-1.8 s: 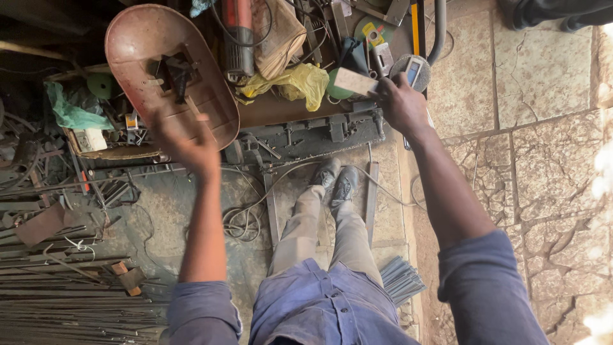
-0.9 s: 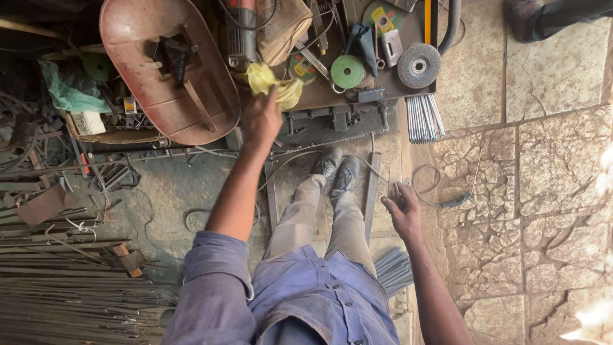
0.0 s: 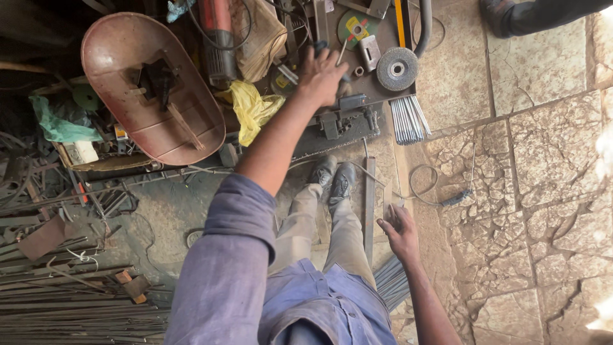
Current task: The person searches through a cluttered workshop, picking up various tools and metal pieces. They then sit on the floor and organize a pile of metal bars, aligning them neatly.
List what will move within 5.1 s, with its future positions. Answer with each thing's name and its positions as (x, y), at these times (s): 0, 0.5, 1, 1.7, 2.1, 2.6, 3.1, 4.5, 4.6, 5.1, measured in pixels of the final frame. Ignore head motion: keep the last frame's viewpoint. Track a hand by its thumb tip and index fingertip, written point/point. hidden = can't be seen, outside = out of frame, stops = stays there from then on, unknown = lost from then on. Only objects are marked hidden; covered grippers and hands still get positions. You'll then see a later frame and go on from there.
steel try square with blue label: (390, 206) (395, 213) (398, 226) (398, 230) (394, 233) (388, 233) (392, 222) (216, 98) stops
red angle grinder: (218, 38) (218, 38) (218, 38) (218, 38) (218, 38) (218, 38) (218, 38) (205, 7) (203, 10) outside
small green grinding disc: (307, 92) (290, 102) (298, 89) stops
thick grey abrasive wheel: (397, 69) (397, 69) (397, 69) (397, 69) (397, 69) (400, 68) (326, 56) (325, 77) stops
dark blue cloth: (321, 50) (298, 63) (276, 77) stops
yellow-handled square: (399, 23) (399, 23) (399, 23) (399, 16) (396, 37) (396, 37) (396, 37) hidden hidden hidden
thin metal rod: hidden hidden hidden hidden hidden hidden hidden (260, 217) (256, 222) (195, 183)
left hand: (331, 94)/(343, 66) (301, 100)/(281, 77) (370, 49)/outside (357, 31)/outside (341, 49)/(345, 22) (394, 85)/(399, 46) (327, 56)/(311, 37) (266, 221)/(258, 210) (262, 220)/(252, 209) (216, 199)/(197, 191)
right hand: (380, 222)/(390, 205) (380, 220)/(390, 204) (382, 232)/(393, 218) (383, 248)/(392, 237) (379, 252)/(387, 240) (375, 251)/(384, 238) (377, 236)/(387, 221) (204, 48)/(236, 12) (204, 52)/(237, 8) outside

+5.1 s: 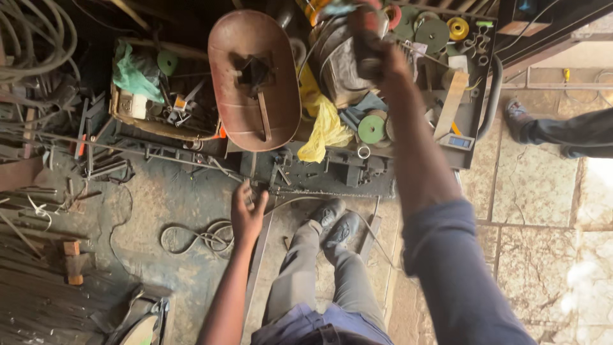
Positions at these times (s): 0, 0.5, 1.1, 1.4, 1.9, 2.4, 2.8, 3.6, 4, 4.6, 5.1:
yellow plastic bag: (324, 129) (324, 129) (324, 129) (324, 129) (324, 129) (324, 129) (339, 118) (415, 157) (407, 141) stops
red angle grinder: (369, 38) (445, 113) (449, 115) (450, 113) (447, 114) (443, 114) (442, 118) (455, 129) (455, 129) (455, 129) hidden
worn brown book: (340, 62) (340, 62) (355, 65) (380, 57) (462, 90) (383, 82) stops
thin metal rod: (253, 174) hidden hidden hidden hidden hidden hidden (424, 217) (447, 275) outside hidden
left hand: (267, 196)/(249, 182) (334, 122)/(317, 99) (352, 73)/(330, 75) (387, 77)/(376, 70) (457, 121)/(452, 102) (367, 110)/(348, 73) (348, 139)/(351, 115) (404, 163)/(423, 150) (450, 226)/(459, 212) outside outside
right hand: (385, 48)/(372, 47) (439, 139)/(461, 115) (435, 150)/(464, 123) (438, 148)/(462, 123) (439, 141)/(453, 122) (437, 147)/(461, 124) (438, 149)/(466, 125) (422, 225)/(424, 208) (452, 287)/(447, 264) outside outside

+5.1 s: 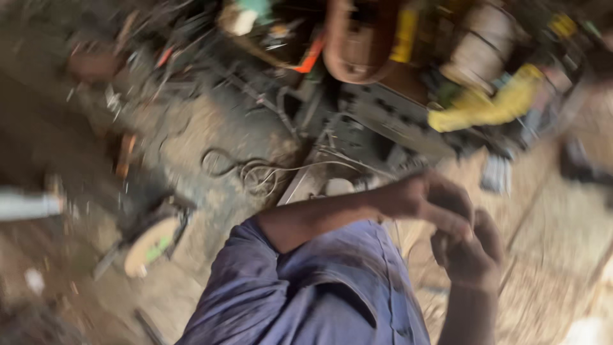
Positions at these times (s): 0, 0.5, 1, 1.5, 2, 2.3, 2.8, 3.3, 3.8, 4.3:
thin metal rod: hidden hidden hidden (203, 305) (192, 278) (194, 272) (199, 264) (206, 258) (212, 264) hidden
left hand: (460, 231)/(464, 227) (340, 228)/(342, 227) (252, 289)/(259, 285) (192, 311)/(197, 308) (182, 278)/(174, 279) (181, 272)/(174, 274) (192, 263)/(186, 268) (198, 258)/(195, 261) (202, 268)/(200, 268) (154, 296)/(153, 295)
right hand: (472, 230)/(462, 227) (363, 215)/(362, 208) (290, 268)/(286, 268) (213, 302)/(214, 296) (198, 280)/(198, 274) (202, 270)/(202, 266) (205, 259)/(205, 260) (212, 250)/(211, 253) (219, 257)/(223, 259) (167, 289)/(171, 289)

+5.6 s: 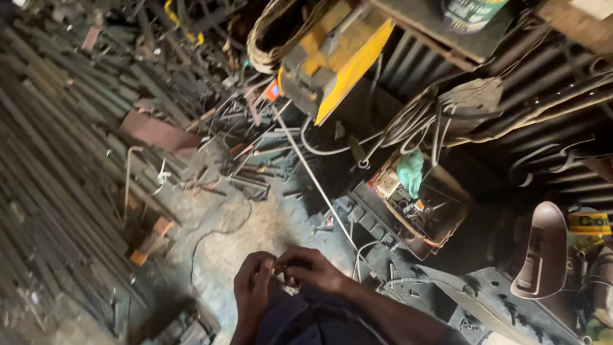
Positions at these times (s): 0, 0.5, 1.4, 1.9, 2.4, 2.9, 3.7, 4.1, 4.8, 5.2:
thin metal rod: (276, 268) (314, 140) outside hidden hidden hidden hidden hidden hidden hidden
green tin can: hidden outside outside outside (353, 30) (308, 242) (285, 253) (272, 246) (300, 248) (300, 248)
bunch of small scrap metal parts: hidden hidden outside (388, 69) (347, 171) (317, 242) (317, 264) stops
left hand: (267, 262)/(271, 260) (260, 137)/(266, 144) outside unknown
right hand: (289, 273)/(280, 266) (317, 174)/(316, 159) unknown

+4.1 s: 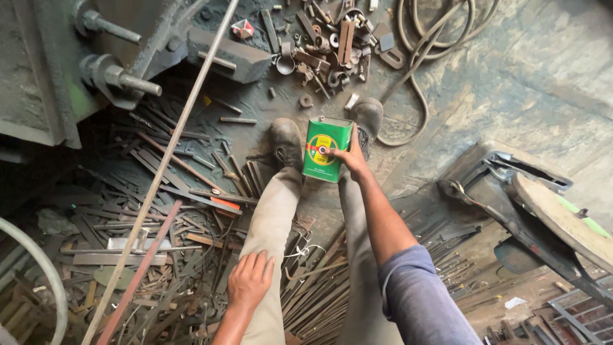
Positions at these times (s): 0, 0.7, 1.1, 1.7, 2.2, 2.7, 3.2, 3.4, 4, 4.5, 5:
green tin can: (327, 149) (312, 93) (312, 93) (312, 93) (312, 93) (312, 93) (312, 93) (312, 93) (312, 93) hidden hidden
bunch of small scrap metal parts: (330, 46) (330, 46) (330, 46) (330, 25) (334, 23) (334, 23) (334, 23) (334, 23) (334, 23) (334, 23) hidden
pointed steel punch: hidden hidden hidden hidden (386, 103) (387, 163) (360, 275) outside outside outside outside
left hand: (272, 261)/(265, 254) (275, 266)/(273, 255) (275, 262)/(273, 252) (273, 258)/(271, 249) (307, 167)/(304, 168) (304, 165)/(297, 150) (307, 292)/(306, 269) outside unknown
right hand: (327, 152)/(354, 122) (367, 111)/(363, 90) (347, 46)/(339, 28) (348, 48)/(350, 38) (374, 109)/(380, 105) (381, 164)/(387, 160) (360, 279)/(352, 250) outside outside outside outside

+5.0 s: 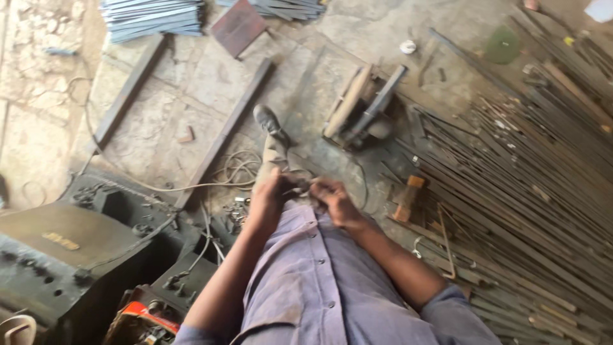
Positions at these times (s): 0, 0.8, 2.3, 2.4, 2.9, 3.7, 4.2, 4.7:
pointed steel punch: (299, 187) (186, 86) (261, 95) (261, 92) (262, 108) (265, 147) (214, 109) (215, 129)
low rusty red metal stool: (239, 28) (239, 28) (240, 33) (240, 31) (233, 31) (233, 32) (240, 34) outside
long square steel tube: (225, 134) (225, 134) (246, 107) (243, 114) (237, 132) (269, 156) (256, 156) (256, 156)
left hand: (273, 170)/(293, 175) (197, 81)/(190, 89) (255, 82)/(265, 95) (254, 80)/(264, 93) (260, 97)/(265, 110) (265, 143)/(268, 147) (217, 107)/(218, 113) (219, 126)/(221, 131)
right hand: (312, 186)/(306, 191) (241, 32)/(240, 35) (242, 49)/(227, 42) (242, 49)/(226, 42) (244, 49)/(225, 44) (242, 49)/(225, 44) (226, 24)/(232, 17) outside

